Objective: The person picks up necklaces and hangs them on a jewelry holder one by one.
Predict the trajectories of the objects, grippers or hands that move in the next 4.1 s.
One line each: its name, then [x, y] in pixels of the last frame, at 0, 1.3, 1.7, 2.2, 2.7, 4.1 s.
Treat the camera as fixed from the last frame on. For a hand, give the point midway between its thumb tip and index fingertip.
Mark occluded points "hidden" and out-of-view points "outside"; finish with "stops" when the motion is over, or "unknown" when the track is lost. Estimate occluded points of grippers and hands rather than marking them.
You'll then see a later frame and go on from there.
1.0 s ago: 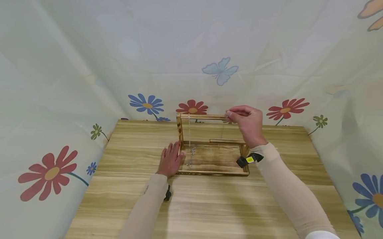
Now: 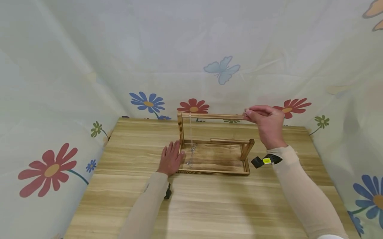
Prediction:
thin silver chain necklace: [241, 126] [247, 126] [246, 126] [244, 126] [242, 125] [226, 128]
right hand: [242, 109] [249, 110] [246, 109] [243, 108] [241, 108] [226, 112]

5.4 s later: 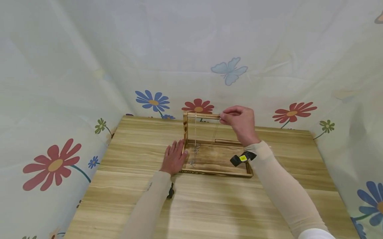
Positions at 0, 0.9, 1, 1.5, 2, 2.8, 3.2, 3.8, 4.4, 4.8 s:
right hand: [216, 113] [212, 112] [212, 112] [213, 113] [204, 128] [189, 151] [187, 156] [186, 163] [188, 159] [189, 155]

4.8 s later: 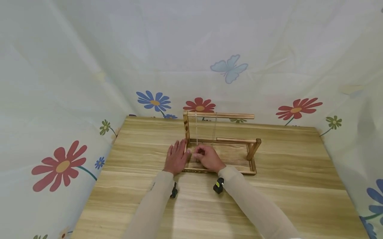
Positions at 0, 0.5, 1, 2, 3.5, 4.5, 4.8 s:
silver pendant necklace: [195, 158] [195, 157] [197, 155] [196, 153] [208, 143] [217, 134] [220, 134]
right hand: [190, 154] [188, 150] [191, 144] [194, 136] [203, 124] [217, 116] [222, 115]

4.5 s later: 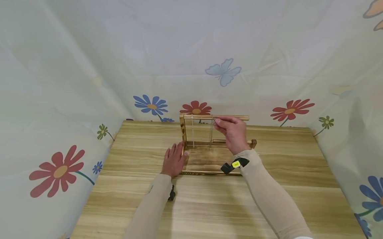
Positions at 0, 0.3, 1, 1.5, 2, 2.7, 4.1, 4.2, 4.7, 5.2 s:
silver pendant necklace: [212, 135] [215, 134] [227, 133] [239, 132] [245, 130] [242, 128] [236, 128] [234, 128] [230, 128] [225, 130]
right hand: [212, 118] [218, 117] [230, 116] [240, 115] [247, 113] [245, 111] [237, 112] [236, 112] [231, 113] [227, 114]

